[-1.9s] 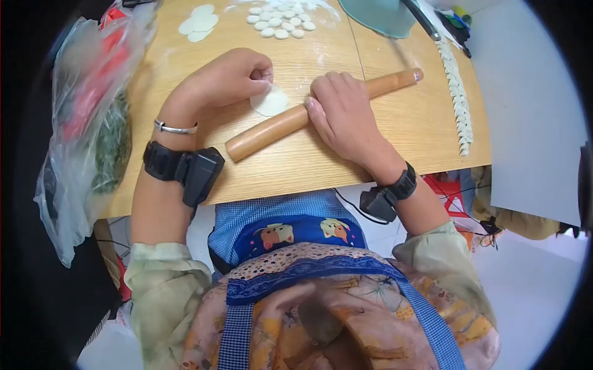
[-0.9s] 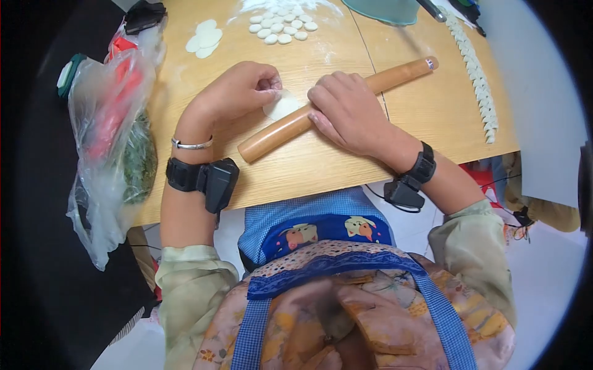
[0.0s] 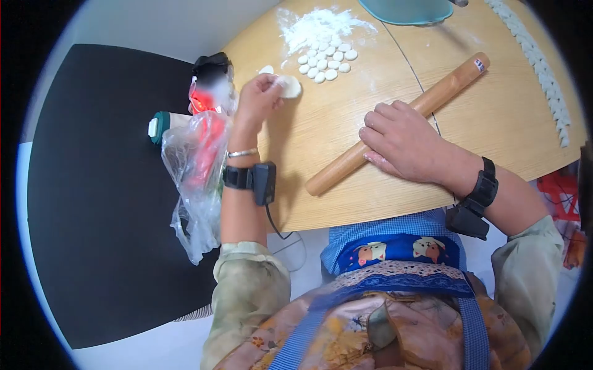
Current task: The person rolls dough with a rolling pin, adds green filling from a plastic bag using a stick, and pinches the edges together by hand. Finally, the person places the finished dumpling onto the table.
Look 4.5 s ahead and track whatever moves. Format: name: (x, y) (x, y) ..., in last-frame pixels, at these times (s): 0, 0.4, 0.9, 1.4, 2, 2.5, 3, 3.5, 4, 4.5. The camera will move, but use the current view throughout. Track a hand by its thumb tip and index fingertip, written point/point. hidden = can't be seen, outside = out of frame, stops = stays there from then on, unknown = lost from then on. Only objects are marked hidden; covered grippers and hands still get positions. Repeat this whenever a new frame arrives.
wooden rolling pin: (404, 122) (407, 120) (407, 120) (410, 119) (409, 119) (410, 119) (410, 120) (407, 124) (391, 130) (388, 131)
flat round dumpling wrapper: (288, 87) (265, 79) stops
small round dough piece: hidden hidden hidden (320, 37) (303, 34) (338, 98) (336, 98) (332, 100) (322, 108) (323, 112)
left hand: (287, 83)/(288, 84) (259, 78)/(259, 80) (295, 54)/(295, 51) (327, 40)/(323, 40) (308, 31)/(307, 27) (328, 100)/(327, 90) (312, 53)/(320, 42) (329, 106)/(334, 91) (333, 115)/(326, 104) (333, 118)/(328, 105)

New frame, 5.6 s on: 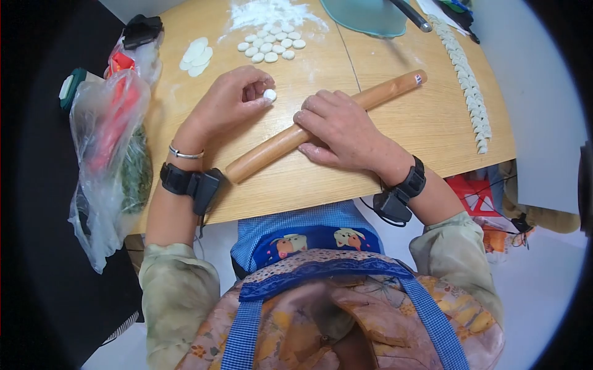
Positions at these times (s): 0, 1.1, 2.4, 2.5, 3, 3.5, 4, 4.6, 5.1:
wooden rolling pin: (329, 121) (325, 123) (329, 124) (329, 124) (327, 124) (322, 123) (307, 105) (318, 129) (311, 112)
small round dough piece: (270, 95) (273, 111) (273, 111) (274, 108) (267, 114) (282, 122) (272, 107) (273, 126) (275, 113)
left hand: (271, 99)/(267, 89) (283, 91)/(281, 80) (277, 87)/(280, 72) (278, 97)/(283, 84) (273, 113)/(271, 107) (282, 120)/(277, 117) (270, 109)/(269, 107) (276, 118)/(272, 118) (268, 108)/(264, 110)
right hand: (306, 146)/(308, 126) (305, 145)/(306, 126) (309, 145)/(310, 123) (308, 145)/(310, 123) (308, 147)/(309, 122) (297, 123)/(305, 112) (277, 82)/(284, 80) (298, 128)/(306, 119) (282, 95)/(287, 91)

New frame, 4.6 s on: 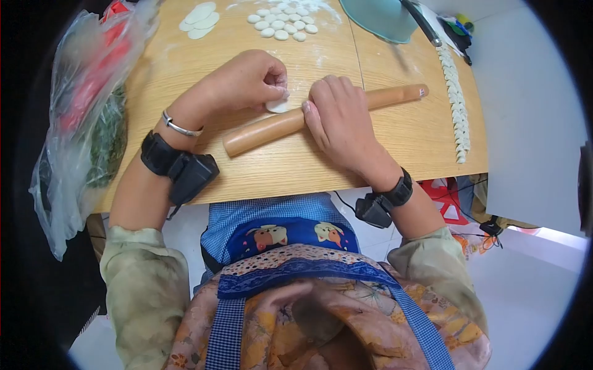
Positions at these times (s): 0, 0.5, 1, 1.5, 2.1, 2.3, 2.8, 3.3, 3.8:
wooden rolling pin: (327, 113) (320, 96) (329, 120) (328, 122) (318, 96) (323, 111) (328, 118) (322, 105) (328, 122)
small round dough piece: (277, 103) (281, 90) (275, 106) (273, 100) (274, 94) (272, 105) (275, 105) (278, 101) (270, 104)
left hand: (284, 94)/(278, 95) (276, 84)/(270, 84) (273, 97)/(271, 93) (278, 93)/(272, 93) (273, 90)/(263, 90) (265, 101)/(263, 95) (273, 98)/(273, 91) (267, 102)/(266, 96) (265, 93)/(267, 86)
right hand: (307, 109)/(316, 101) (294, 72)/(299, 71) (306, 118)/(316, 110) (305, 121)/(314, 114) (286, 68)/(294, 67) (296, 99)/(305, 94) (302, 117)/(310, 108) (290, 87)/(299, 80) (302, 127)/(313, 116)

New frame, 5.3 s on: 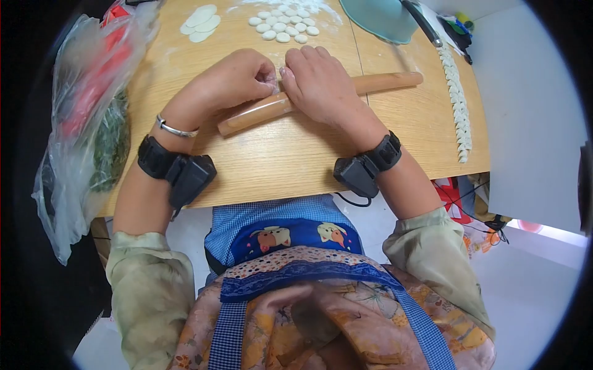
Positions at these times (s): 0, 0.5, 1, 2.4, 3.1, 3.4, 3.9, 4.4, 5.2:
wooden rolling pin: (322, 95) (333, 126) (330, 116) (333, 124) (328, 115) (319, 95) (330, 127) (333, 128) (320, 96)
small round dough piece: (276, 91) (271, 104) (279, 106) (271, 109) (268, 109) (265, 96) (266, 108) (270, 110) (278, 105)
left hand: (272, 90)/(263, 88) (276, 92)/(269, 92) (276, 96)/(267, 96) (274, 99)/(273, 90) (260, 100)/(257, 90) (254, 101)/(256, 91) (260, 103)/(261, 91) (266, 106)/(269, 96) (276, 95)/(267, 93)
right hand: (282, 75)/(293, 67) (304, 139)/(313, 120) (299, 121)/(313, 109) (304, 141)/(315, 119) (294, 125)/(312, 110) (277, 81)/(291, 72) (303, 147)/(312, 125) (302, 148)/(312, 124) (286, 66)/(292, 59)

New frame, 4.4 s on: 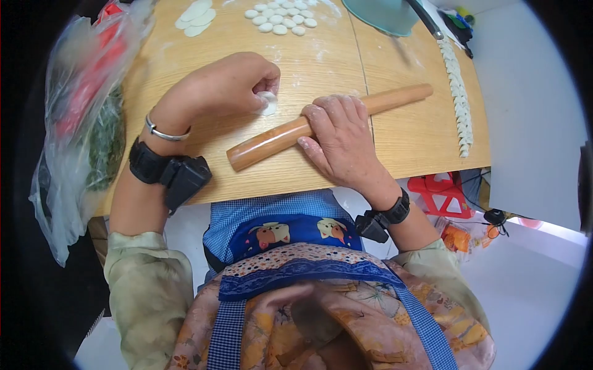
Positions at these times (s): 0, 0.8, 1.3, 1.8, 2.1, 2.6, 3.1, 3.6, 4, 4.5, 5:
wooden rolling pin: (332, 120) (318, 89) (333, 125) (328, 107) (321, 91) (334, 127) (321, 86) (334, 125) (332, 120) (313, 82) (333, 124)
small round dough piece: (267, 103) (275, 98) (275, 104) (276, 99) (278, 91) (274, 103) (274, 81) (270, 95) (266, 98) (268, 81) (265, 96)
left hand: (262, 99)/(266, 89) (273, 87)/(264, 86) (275, 96)/(271, 89) (278, 87)/(269, 91) (277, 85)/(268, 85) (269, 96)/(263, 89) (271, 77)/(255, 77) (272, 84)/(262, 80) (264, 90)/(260, 88) (266, 81)/(258, 84) (271, 85)/(263, 82)
right hand: (300, 141)/(310, 116) (283, 58)/(289, 51) (313, 127)/(321, 116) (299, 98)/(308, 90) (286, 66)/(294, 61) (306, 149)/(313, 114) (283, 79)/(288, 63) (309, 149)/(311, 114) (304, 141)/(307, 106) (268, 58)/(274, 35) (309, 147)/(315, 109)

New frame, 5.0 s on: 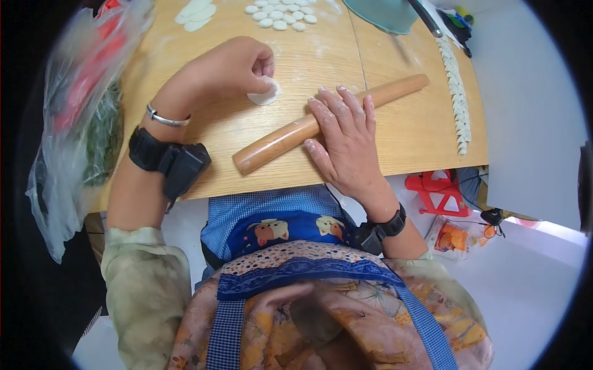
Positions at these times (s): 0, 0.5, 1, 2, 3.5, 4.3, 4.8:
wooden rolling pin: (332, 118) (325, 103) (317, 88) (323, 101) (329, 109) (320, 94) (330, 111)
left hand: (270, 79)/(261, 76) (269, 85)/(262, 87) (265, 85)/(260, 82) (265, 82)/(258, 80) (275, 86)/(268, 86) (269, 78)/(258, 79) (273, 88)/(268, 81)
right hand: (307, 142)/(314, 103) (296, 115)/(302, 78) (283, 78)/(286, 48) (297, 110)/(303, 78) (309, 134)/(314, 92) (298, 101)/(299, 67) (311, 143)/(317, 97)

